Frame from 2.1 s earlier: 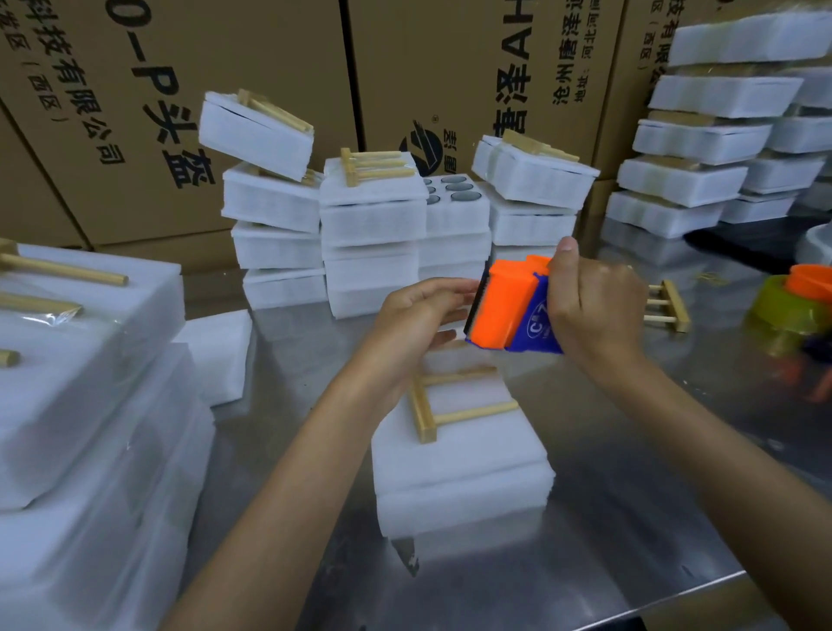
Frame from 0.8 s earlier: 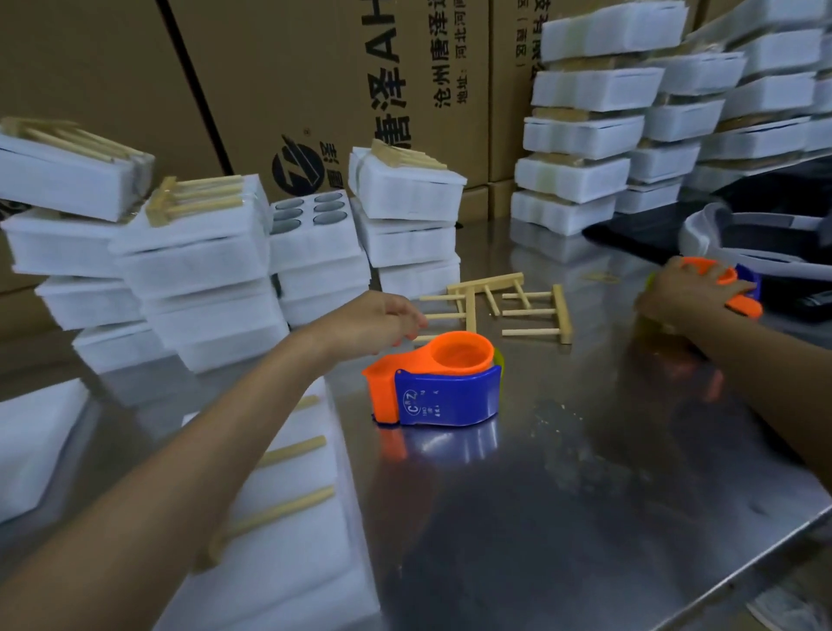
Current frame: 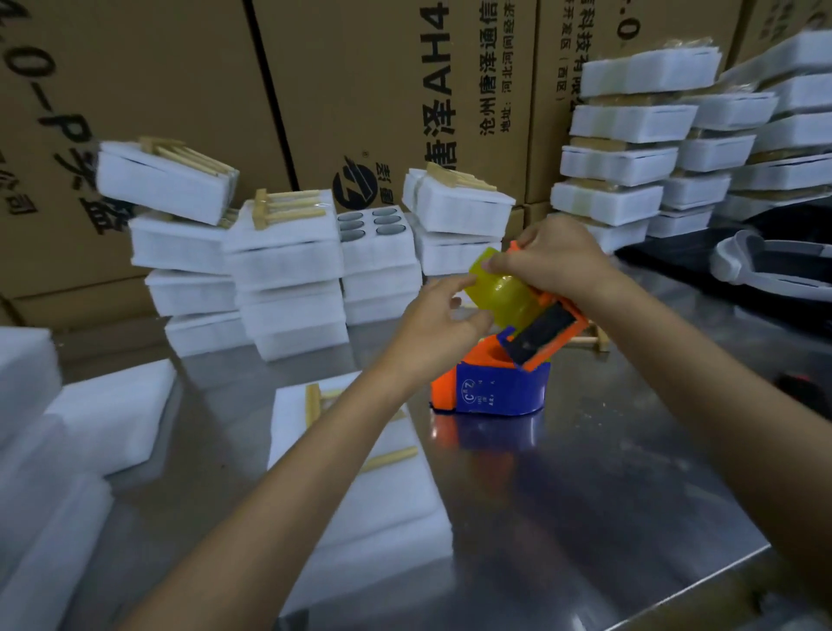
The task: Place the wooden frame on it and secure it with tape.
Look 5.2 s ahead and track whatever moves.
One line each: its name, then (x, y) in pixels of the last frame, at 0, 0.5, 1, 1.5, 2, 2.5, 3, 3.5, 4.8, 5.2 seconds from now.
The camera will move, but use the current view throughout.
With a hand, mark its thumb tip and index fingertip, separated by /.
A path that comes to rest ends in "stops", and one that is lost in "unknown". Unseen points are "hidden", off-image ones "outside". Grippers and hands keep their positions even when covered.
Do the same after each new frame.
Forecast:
orange and blue tape dispenser with yellowish tape roll: (526, 312) (380, 358) (338, 384) (452, 397) (457, 436) (463, 429) (480, 418) (507, 398) (515, 386) (516, 387)
left hand: (485, 309)/(477, 277) (388, 335)/(380, 316) (396, 389)/(376, 348) (463, 366)/(458, 305) (428, 358)/(410, 343) (391, 373)/(385, 349) (406, 367)/(400, 349) (338, 331)/(331, 309) (174, 449)/(173, 435) (270, 490)/(273, 493)
right hand: (483, 260)/(521, 272) (375, 274)/(404, 279) (349, 290)/(388, 290) (457, 320)/(464, 329) (474, 330)/(485, 395) (467, 331)/(477, 393) (487, 335)/(488, 366) (498, 309)/(502, 347) (484, 319)/(505, 346) (483, 321)/(506, 338)

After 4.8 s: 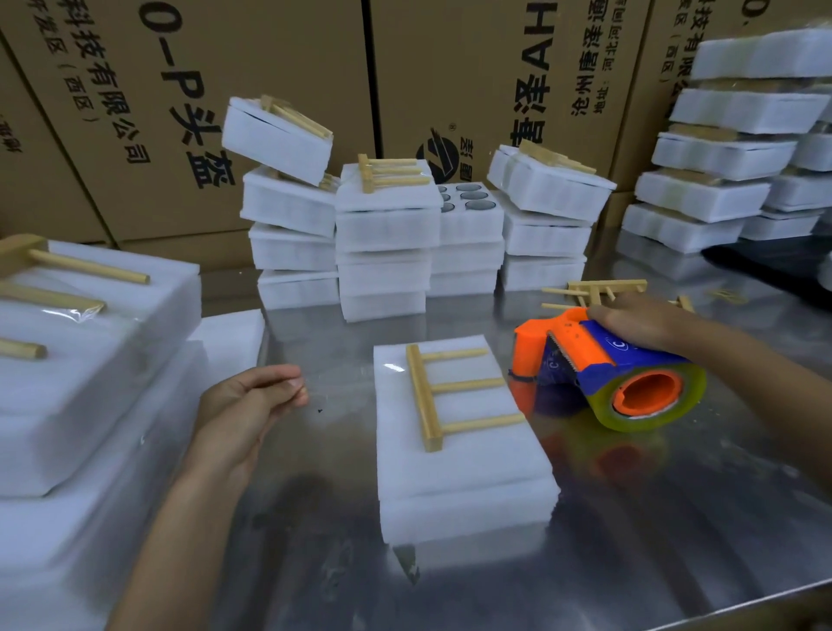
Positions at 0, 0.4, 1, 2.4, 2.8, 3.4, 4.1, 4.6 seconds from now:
orange and blue tape dispenser with yellowish tape roll: (627, 368) (626, 371) (620, 372) (678, 380) (685, 382) (640, 387) (632, 391) (680, 406)
left hand: (294, 386)/(295, 373) (371, 436)/(375, 439) (513, 355)/(505, 340) (544, 341)/(546, 340) (598, 365)/(584, 378) (576, 368)/(574, 387) (581, 355)/(591, 372) (568, 352)/(587, 370)
right hand: (585, 302)/(600, 331) (583, 303)/(601, 324) (581, 308)/(598, 335) (641, 307)/(657, 318) (645, 307)/(658, 318) (616, 316)/(647, 341) (659, 344)/(674, 382) (599, 350)/(612, 313)

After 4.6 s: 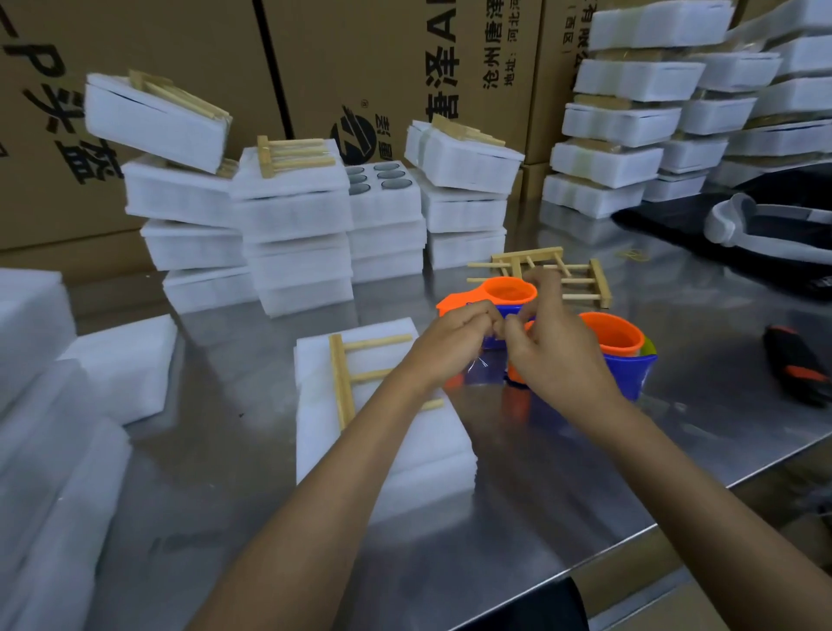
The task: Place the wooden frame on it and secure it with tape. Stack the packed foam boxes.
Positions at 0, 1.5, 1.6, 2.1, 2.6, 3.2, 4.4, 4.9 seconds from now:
left hand: (482, 325)/(499, 339) (308, 341)/(305, 317) (288, 317)/(266, 285) (242, 320)/(226, 309) (258, 338)/(250, 327) (270, 367)/(285, 361) (265, 318)/(267, 309) (247, 319)/(261, 315)
right hand: (507, 319)/(516, 281) (428, 354)/(431, 367) (415, 337)/(416, 348) (367, 323)/(359, 350) (349, 331)/(341, 346) (362, 379)/(354, 350) (336, 322)/(335, 303) (375, 218)/(370, 179)

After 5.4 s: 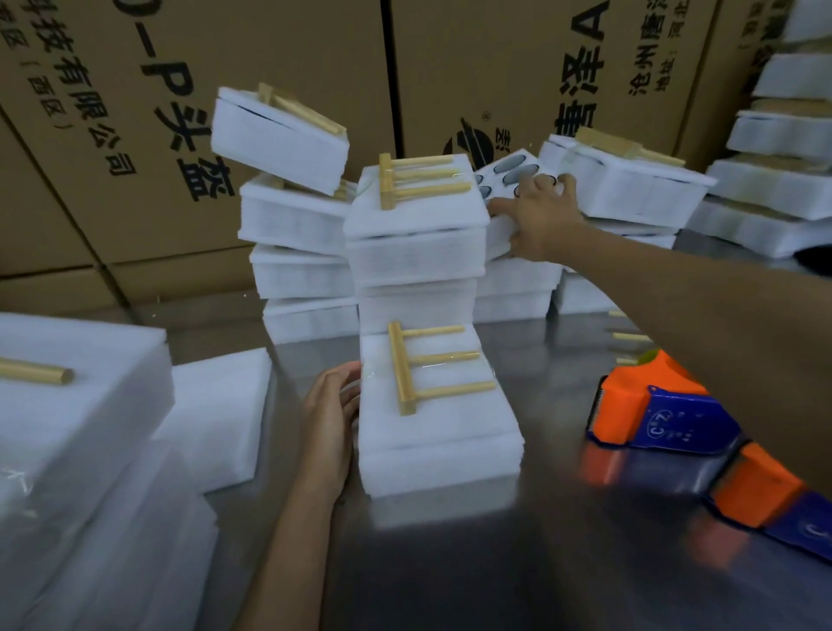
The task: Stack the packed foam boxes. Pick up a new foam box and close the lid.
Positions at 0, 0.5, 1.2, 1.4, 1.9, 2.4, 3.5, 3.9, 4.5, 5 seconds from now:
white foam tray with six cups: (514, 195) (520, 180) (587, 70) (548, 85) (519, 535) (506, 568) (499, 535) (496, 533) outside outside
white foam lid sheet: (218, 414) (218, 414) (218, 414) (218, 414) (218, 414) (218, 414) (217, 382) (305, 286) (554, 525) (529, 556)
left hand: (350, 373)/(366, 365) (350, 375)/(367, 368) (353, 372)/(368, 366) (352, 380)/(366, 374) (326, 446)/(348, 427) (386, 461)/(378, 417) (247, 410)/(240, 382) (295, 364)/(313, 366) (754, 508)/(615, 460) (506, 461)/(431, 376)
right hand: (510, 243)/(494, 211) (538, 202)/(509, 191) (599, 130)/(569, 88) (590, 170)/(569, 115) outside/(509, 625) (572, 535)/(593, 468) (531, 475)/(544, 442) (530, 472)/(550, 446) (573, 469)/(578, 491) (568, 522)/(547, 466)

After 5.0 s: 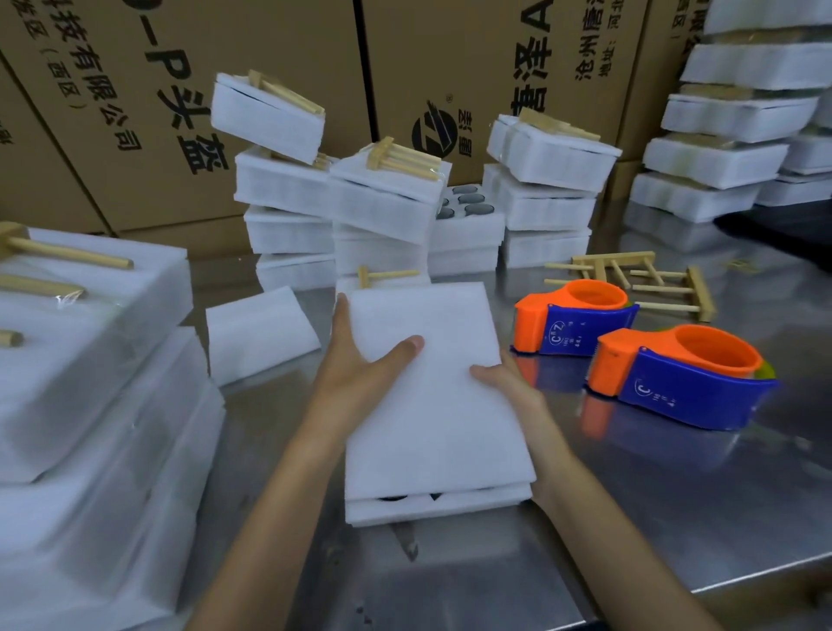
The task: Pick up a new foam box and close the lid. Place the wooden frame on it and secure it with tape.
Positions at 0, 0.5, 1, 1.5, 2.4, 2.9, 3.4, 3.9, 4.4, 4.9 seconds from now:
white foam tray with six cups: (439, 501) (505, 534) (503, 526) (451, 510) (471, 479) (468, 509) (467, 522) (474, 492) stops
white foam lid sheet: (435, 393) (523, 431) (494, 421) (420, 418) (455, 389) (454, 410) (453, 417) (464, 419) (462, 414) (460, 408)
wooden frame with three pegs: (585, 271) (585, 271) (585, 271) (585, 271) (585, 271) (584, 269) (576, 244) (414, 356) (412, 373) (381, 421)
left hand: (420, 331)/(374, 282) (517, 372)/(505, 346) (468, 368)/(450, 346) (381, 365)/(345, 350) (408, 354)/(372, 339) (395, 331)/(406, 325) (392, 334)/(406, 330) stops
right hand: (466, 377)/(459, 349) (563, 394)/(565, 386) (523, 377)/(520, 381) (438, 369)/(425, 384) (470, 360)/(473, 374) (581, 259)/(591, 265) (584, 242)/(588, 249) (430, 338)/(403, 350) (449, 362)/(449, 362) (476, 328)/(480, 328)

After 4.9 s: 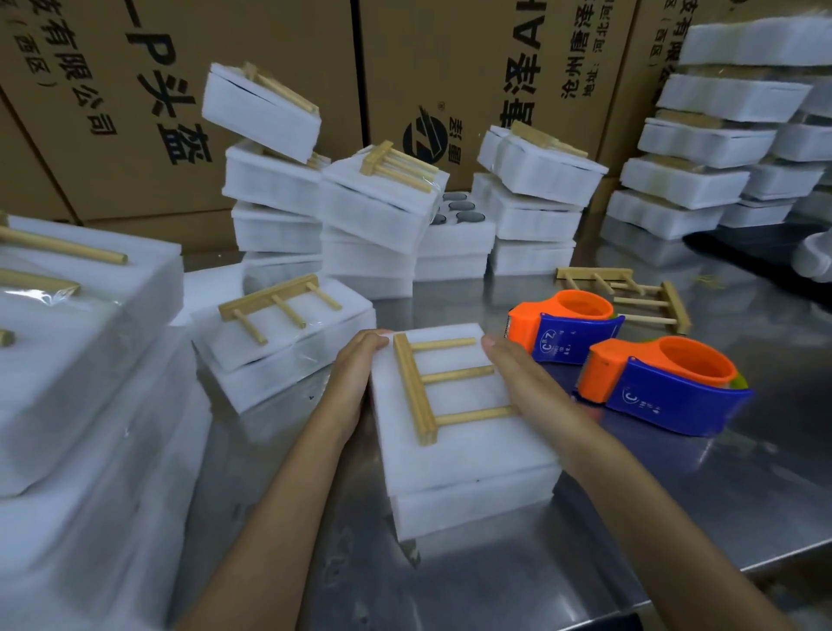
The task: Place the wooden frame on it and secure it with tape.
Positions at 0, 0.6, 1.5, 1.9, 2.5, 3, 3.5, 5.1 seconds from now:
orange and blue tape dispenser with yellowish tape roll: (666, 383) (640, 383) (557, 327) (537, 321) (545, 323) (579, 360) (616, 373) (697, 377)
white foam tray with six cups: (473, 494) (443, 525) (448, 517) stops
white foam lid sheet: (462, 414) (436, 429) stops
left hand: (385, 340)/(402, 337) (372, 335)/(388, 341) (487, 332)/(514, 307) (449, 320)/(466, 321) (313, 310)/(314, 303) (295, 329)/(294, 334) (283, 395)/(274, 408) (513, 364)/(504, 369)
right hand: (479, 335)/(477, 335) (634, 302)/(656, 331) (623, 255)/(598, 296) (583, 242)/(579, 305) (536, 256)/(557, 288) (534, 286)/(551, 319) (557, 308)/(587, 338) (616, 318)/(644, 338)

